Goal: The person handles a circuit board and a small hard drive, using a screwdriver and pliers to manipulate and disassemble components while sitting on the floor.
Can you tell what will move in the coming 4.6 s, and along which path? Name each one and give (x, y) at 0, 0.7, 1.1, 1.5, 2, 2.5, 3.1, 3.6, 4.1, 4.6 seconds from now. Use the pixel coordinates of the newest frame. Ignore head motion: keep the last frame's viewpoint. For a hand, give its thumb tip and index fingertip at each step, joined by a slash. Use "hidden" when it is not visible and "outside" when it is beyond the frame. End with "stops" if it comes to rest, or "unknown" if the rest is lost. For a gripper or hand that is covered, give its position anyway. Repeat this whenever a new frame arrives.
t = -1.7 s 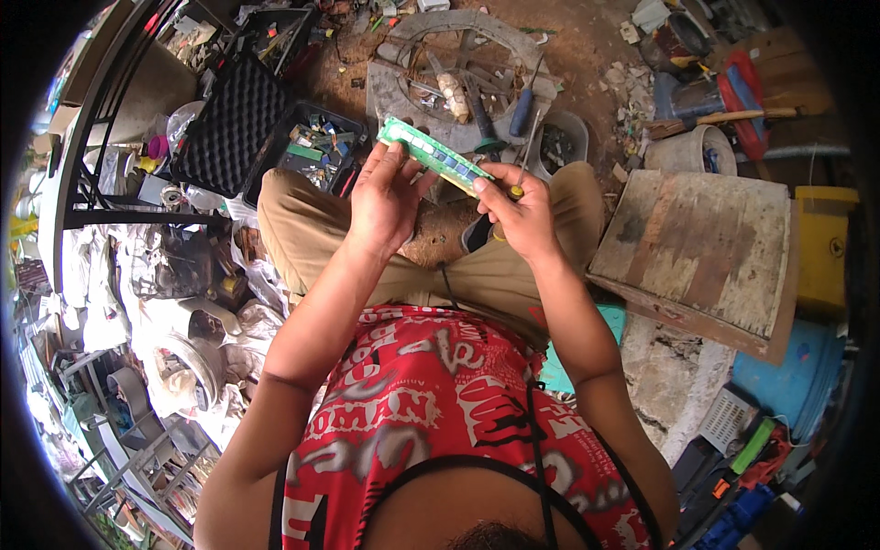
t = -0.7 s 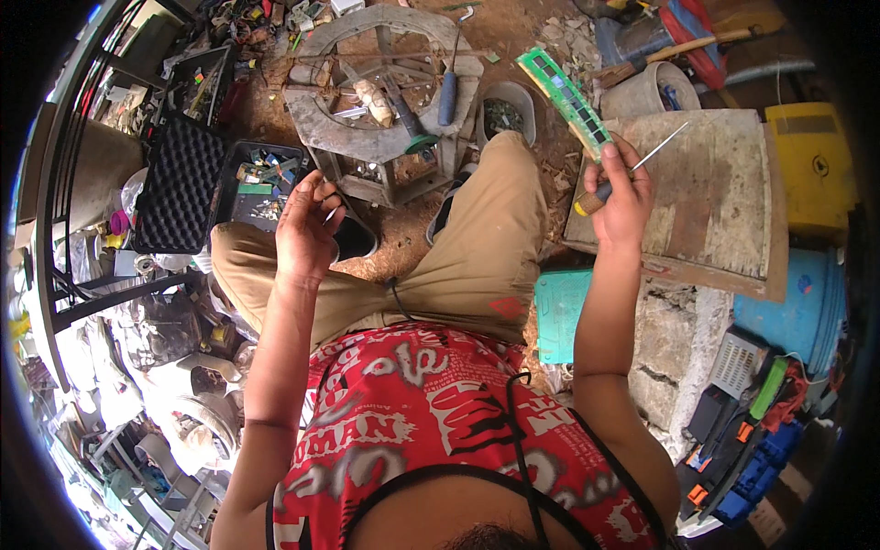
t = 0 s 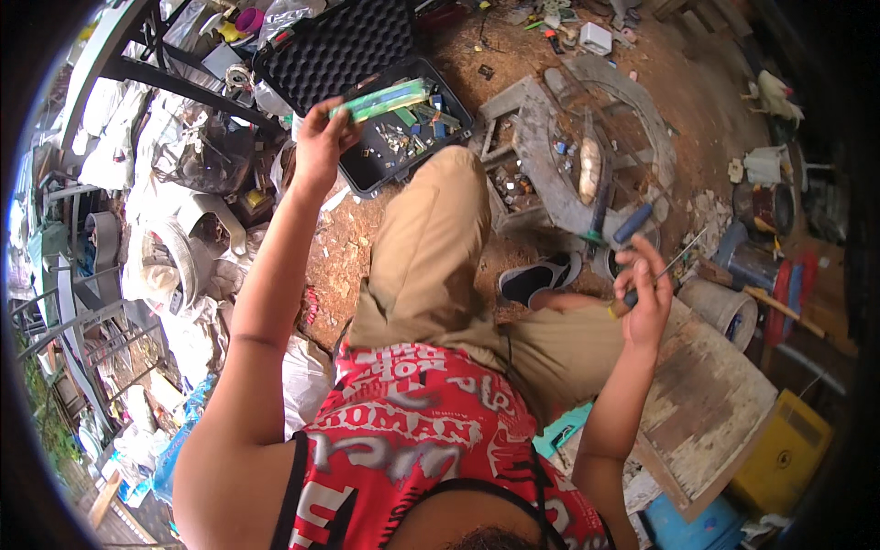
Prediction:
green RAM stick with black chips: (381, 100) (367, 125) stops
green RAM stick with white label: hidden (397, 112) (397, 112) (396, 109) (390, 139) (536, 242) (576, 293) (527, 213) (552, 189) (550, 192)
yellow and black screwdriver: (649, 283) (592, 245) (579, 250) (584, 280) (579, 263) (593, 294) (620, 332) (682, 313) (685, 290) (627, 215)
left hand: (342, 110)/(343, 104) (346, 137)/(344, 133) (382, 139)/(371, 143) (411, 118)/(387, 125) (388, 148)/(395, 151) (457, 222)/(481, 222) (549, 291)/(566, 239) (510, 214)/(503, 208) (541, 189)/(536, 180) (535, 186)/(538, 177)
right hand: (641, 261)/(636, 238) (583, 237)/(583, 229) (566, 246)/(568, 240) (567, 274)/(571, 266) (567, 260)/(567, 247) (599, 269)/(586, 230) (601, 310)/(605, 293) (684, 303)/(698, 284) (679, 293)/(691, 279) (635, 236)/(631, 204)

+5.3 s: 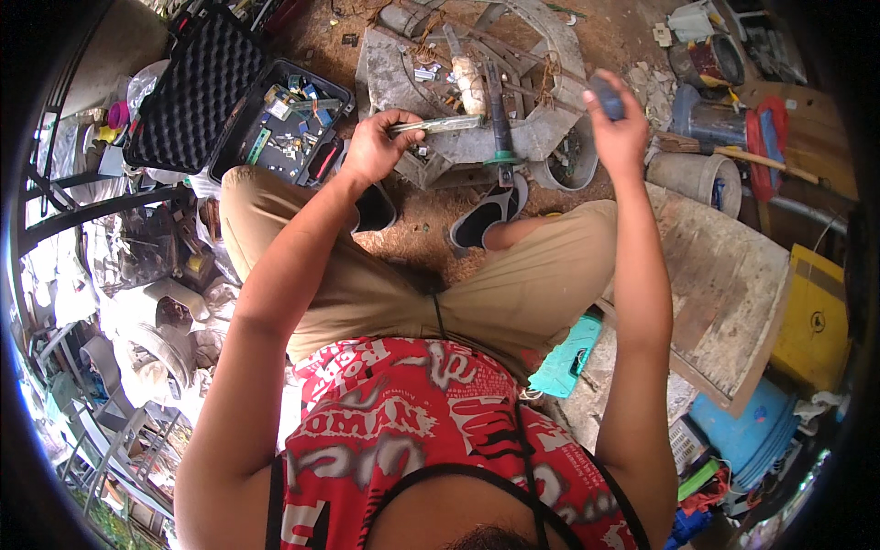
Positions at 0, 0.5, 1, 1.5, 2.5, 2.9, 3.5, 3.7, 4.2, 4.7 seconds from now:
green RAM stick with white label: (436, 125) (439, 118) (390, 73) (383, 79) (394, 82) (395, 84) (444, 112) (439, 126) (440, 125) (447, 124)
yellow and black screwdriver: (557, 117) (577, 117) (612, 167) (602, 174) (609, 172) (608, 173) (613, 171) (598, 149) (539, 118) (528, 105)
blue-handled screwdriver: (604, 95) (552, 91) (629, 123) (608, 131) (601, 138) (600, 141) (605, 139) (581, 124) (514, 96) (504, 87)
left hand: (423, 134)/(417, 125) (423, 128)/(418, 117) (391, 96)/(410, 97) (389, 98)/(398, 119) (389, 95)/(410, 123) (384, 86)/(433, 120) (424, 123)/(418, 117) (423, 129)/(420, 120) (433, 132)/(434, 117) (440, 135)/(437, 116)
right hand: (586, 93)/(601, 72) (532, 97)/(544, 78) (635, 116)/(632, 101) (608, 126)/(608, 110) (601, 131)/(601, 119) (596, 134)/(599, 116) (599, 135)/(606, 117) (562, 133)/(573, 108) (486, 109)/(512, 95) (465, 98)/(502, 81)

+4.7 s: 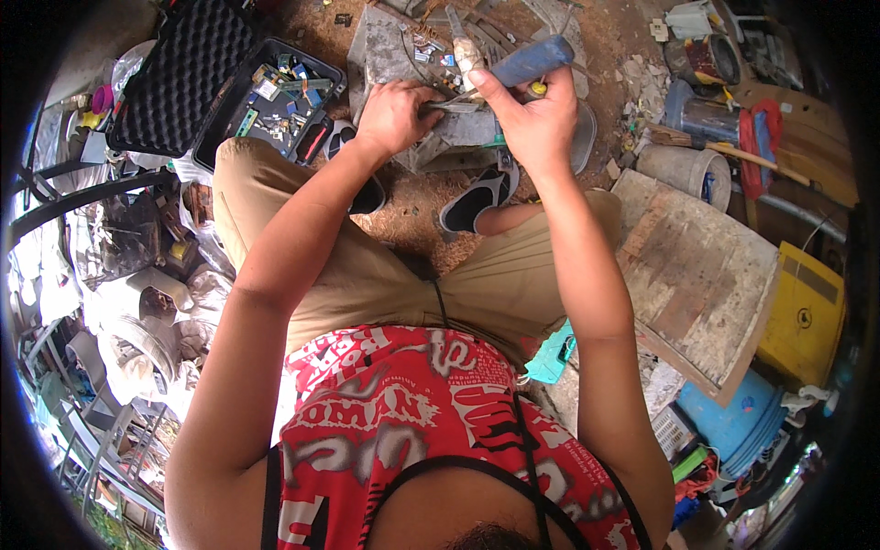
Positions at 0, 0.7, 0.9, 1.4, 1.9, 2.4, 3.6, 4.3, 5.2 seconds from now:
green RAM stick with white label: (445, 106) (440, 106) (419, 88) (418, 90) (430, 103) (440, 122) (451, 120) stops
yellow and black screwdriver: (538, 89) (553, 101) (587, 119) (592, 150) (598, 148) (585, 106) (530, 105) (526, 98) (516, 83)
blue-handled screwdriver: (514, 70) (530, 84) (572, 95) (585, 127) (592, 126) (560, 80) (504, 85) (500, 77) (491, 60)
left hand: (438, 117)/(435, 98) (432, 114)/(428, 102) (416, 101)/(410, 93) (419, 86)/(422, 78) (427, 89)/(419, 75) (409, 120)/(416, 114) (437, 122)/(433, 110) (441, 122)/(434, 109) (449, 115)/(437, 104)
right hand: (474, 78)/(511, 64) (502, 81)/(530, 79) (546, 88)/(565, 87) (562, 122)/(576, 122) (563, 120)/(591, 115) (536, 90)/(564, 62) (487, 100)/(498, 74) (483, 95)/(498, 67) (474, 83)/(494, 51)

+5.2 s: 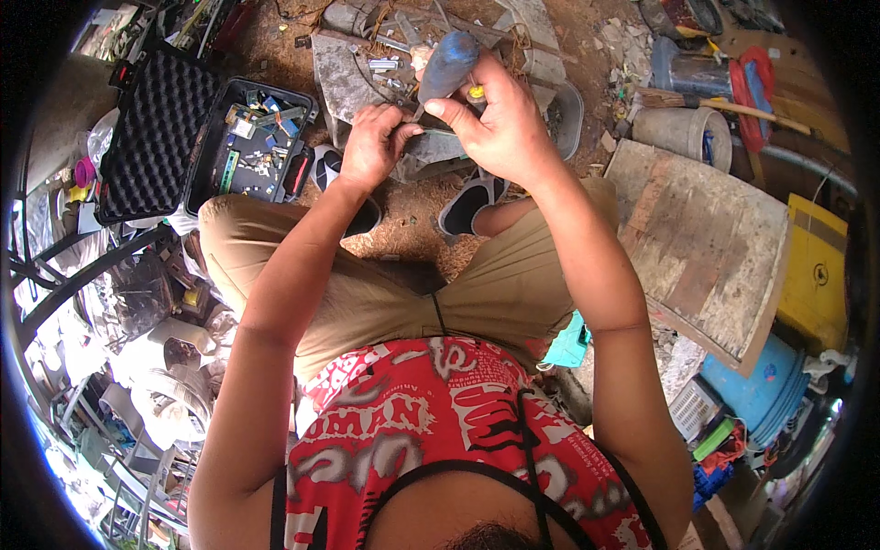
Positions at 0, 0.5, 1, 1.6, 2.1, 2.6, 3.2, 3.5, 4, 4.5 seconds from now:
yellow and black screwdriver: (476, 94) (573, 117) (559, 109) (550, 107) (542, 105) stops
blue-handled screwdriver: (443, 76) (426, 65) (425, 63) (439, 64) (475, 58) (488, 57) (469, 59) (451, 68) (459, 76) (468, 71)
steel chisel with green hand guard: (472, 111) (472, 111) (472, 111) (472, 111) (472, 111) (548, 101) (548, 28) (487, 75) (540, 36) (605, 20)
left hand: (420, 130)/(406, 121) (418, 125)/(401, 124) (417, 123)/(400, 124) (422, 125)/(406, 123) (430, 124)/(415, 122) (435, 122)/(423, 120) (424, 123)/(415, 120) stops
right hand: (429, 106)/(444, 64) (564, 94)/(571, 72) (570, 113)/(562, 96) (528, 66)/(542, 33) (481, 132)/(499, 110) (577, 123)/(574, 99) (600, 117)/(591, 29) (570, 143)/(544, 63) (602, 110)/(601, 24) (612, 102)/(616, 15)

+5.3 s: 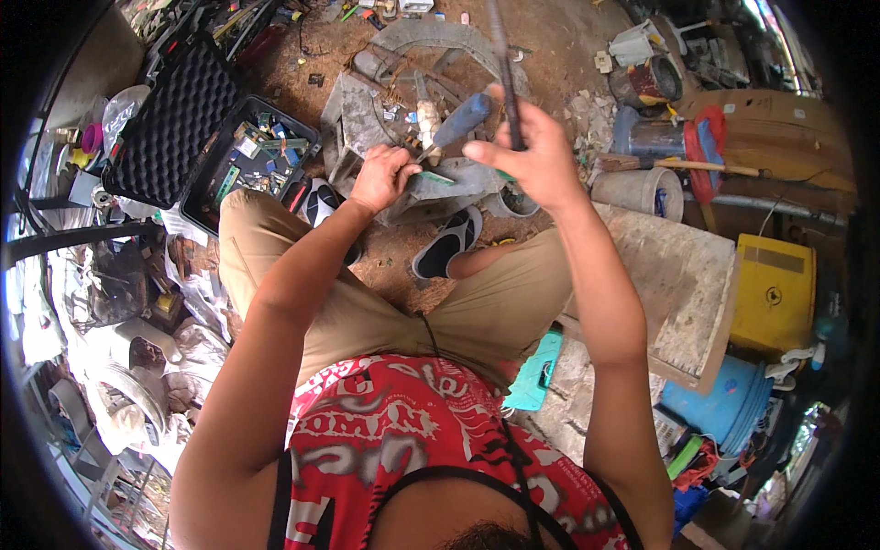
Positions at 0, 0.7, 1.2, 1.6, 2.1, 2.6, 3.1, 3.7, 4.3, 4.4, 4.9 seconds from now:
blue-handled screwdriver: (454, 126) (469, 189) (524, 164) (492, 149) (483, 149) (484, 150) (483, 139) (469, 136) (461, 140) (459, 141) (454, 159)
steel chisel with green hand guard: (509, 89) (546, 157) (614, 145) (543, 135) (530, 129) (530, 130) (522, 124) (517, 110) (530, 148) (649, 151) (701, 141)
left hand: (419, 169)/(406, 167) (412, 179)/(405, 160) (413, 183)/(405, 165) (419, 185)/(408, 165) (421, 184)/(408, 175) (425, 186)/(413, 175) (431, 179)/(422, 169) stops
right hand: (474, 143)/(490, 118) (473, 210)/(489, 182) (549, 169)/(549, 148) (495, 156)/(508, 136) (484, 159)/(494, 133) (484, 160)/(496, 140) (480, 147)/(492, 136) (494, 138)/(508, 104) (571, 205)/(575, 154) (627, 178)/(648, 126) (662, 177)/(680, 126)

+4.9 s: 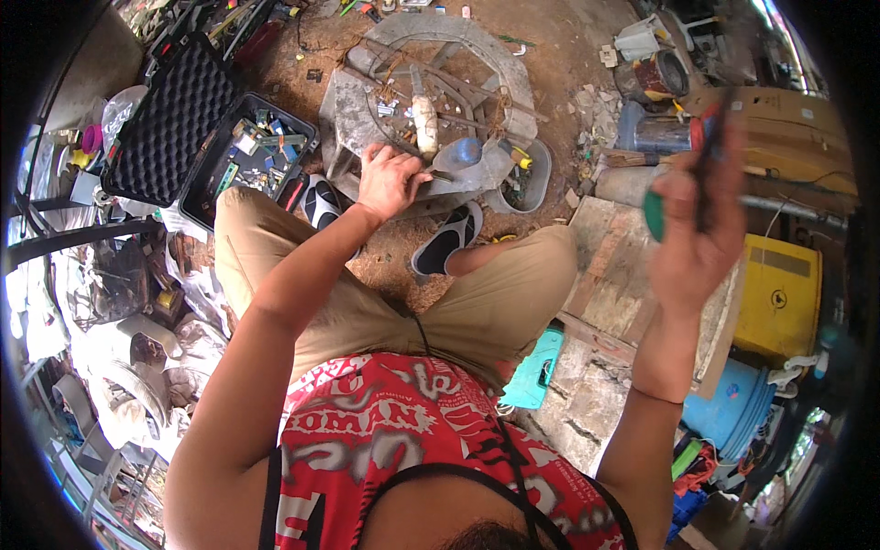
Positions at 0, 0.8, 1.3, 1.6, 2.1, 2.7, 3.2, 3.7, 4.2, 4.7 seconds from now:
green RAM stick with white label: (432, 172) (436, 180) (435, 179) (437, 180) (426, 181) (407, 178) (415, 174) (408, 175) (359, 203) (383, 227)
blue-handled screwdriver: (455, 157) (463, 144) (469, 141) (459, 170) (455, 199) (477, 222) (486, 192) (558, 174) (453, 143) (462, 183)
steel chisel with green hand guard: (711, 144) (649, 152) (697, 131) (507, 148) (482, 122) (485, 131) stops
left hand: (429, 176)/(415, 173) (433, 178)/(418, 174) (433, 176)/(417, 173) (431, 182)/(418, 178) (425, 186)/(421, 180) (408, 172)/(376, 163) (406, 177)/(383, 153) (394, 178)/(378, 157) (339, 211)/(319, 181) (370, 236)/(350, 199)
right hand: (667, 182)/(688, 127) (626, 191)/(648, 134) (646, 176)/(671, 133) (509, 173)/(523, 145) (474, 147)/(500, 119) (459, 235)/(473, 213) (479, 197)/(496, 181) (538, 176)/(557, 154) (446, 179)/(435, 158) (395, 270)/(401, 214)

